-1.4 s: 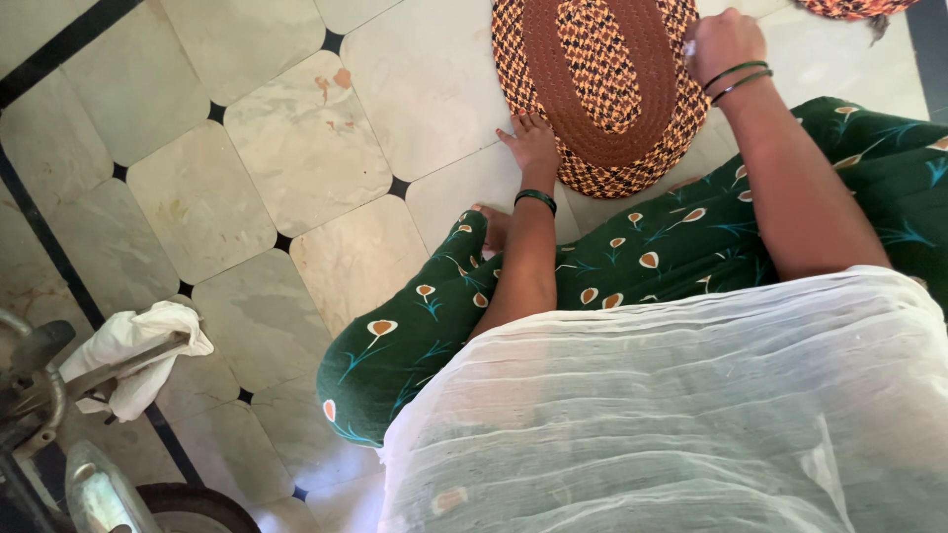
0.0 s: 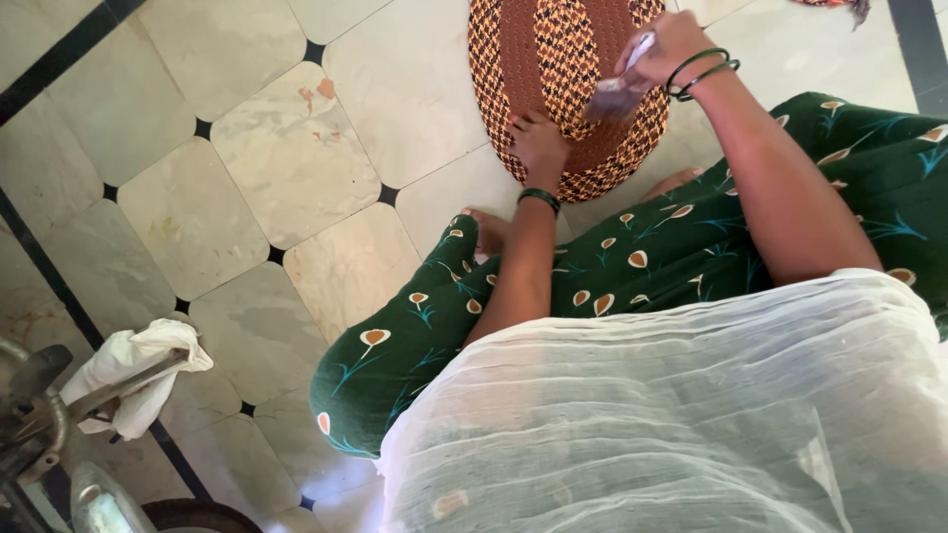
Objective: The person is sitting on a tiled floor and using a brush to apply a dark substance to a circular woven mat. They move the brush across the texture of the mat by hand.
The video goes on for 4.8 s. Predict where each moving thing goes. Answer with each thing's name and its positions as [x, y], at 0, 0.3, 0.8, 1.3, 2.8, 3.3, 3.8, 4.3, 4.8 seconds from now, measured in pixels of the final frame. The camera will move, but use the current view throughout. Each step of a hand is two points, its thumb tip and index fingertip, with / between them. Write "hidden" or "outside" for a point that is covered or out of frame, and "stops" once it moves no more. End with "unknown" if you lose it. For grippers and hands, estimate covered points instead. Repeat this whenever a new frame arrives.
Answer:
small white-handled brush: [625, 80] [685, 41] [624, 69] [614, 86] [662, 61] [641, 67] [642, 84] [615, 83] [621, 64]
left hand: [554, 143]/[523, 113] [577, 149]/[539, 116] [544, 134]/[532, 115] [541, 143]/[521, 107] [545, 151]/[523, 112] [546, 153]/[524, 111] [547, 154]/[525, 115] [563, 152]/[519, 121] [557, 155]/[518, 121]
right hand: [627, 80]/[624, 69] [694, 44]/[687, 38] [627, 77]/[625, 65] [615, 89]/[612, 78] [667, 52]/[675, 47] [644, 67]/[656, 52] [648, 64]/[642, 62] [626, 73]/[619, 69] [626, 62]/[624, 65]

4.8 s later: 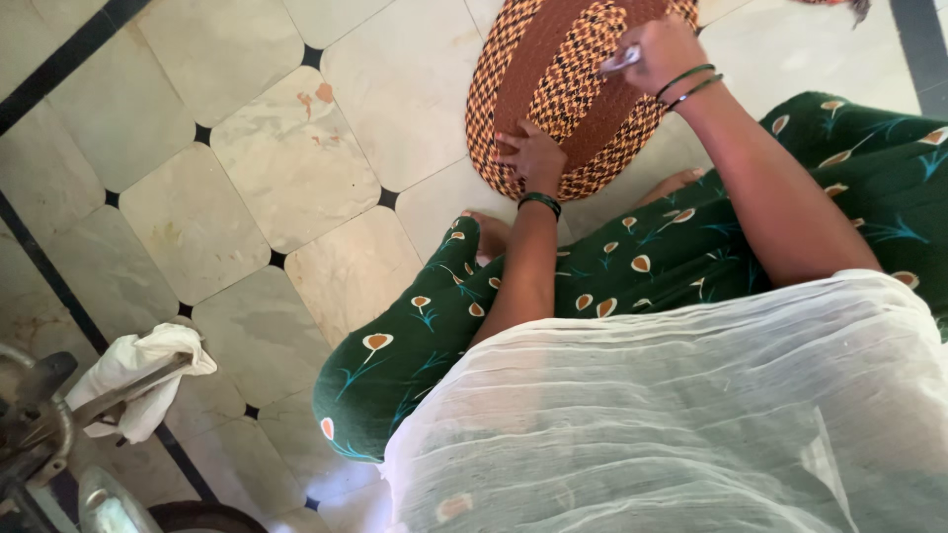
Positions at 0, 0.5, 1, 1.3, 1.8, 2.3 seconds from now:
small white-handled brush: [621, 61] [641, 55] [673, 53] [607, 77] [633, 62] [666, 53]
left hand: [557, 153]/[518, 119] [542, 153]/[518, 113] [538, 151]/[513, 115] [539, 149]/[519, 114] [560, 155]/[533, 118] [563, 164]/[542, 118]
right hand: [626, 58]/[624, 61] [643, 63]/[651, 55] [674, 56]/[692, 47] [611, 81]/[615, 77] [645, 54]/[637, 57] [670, 51]/[671, 53]

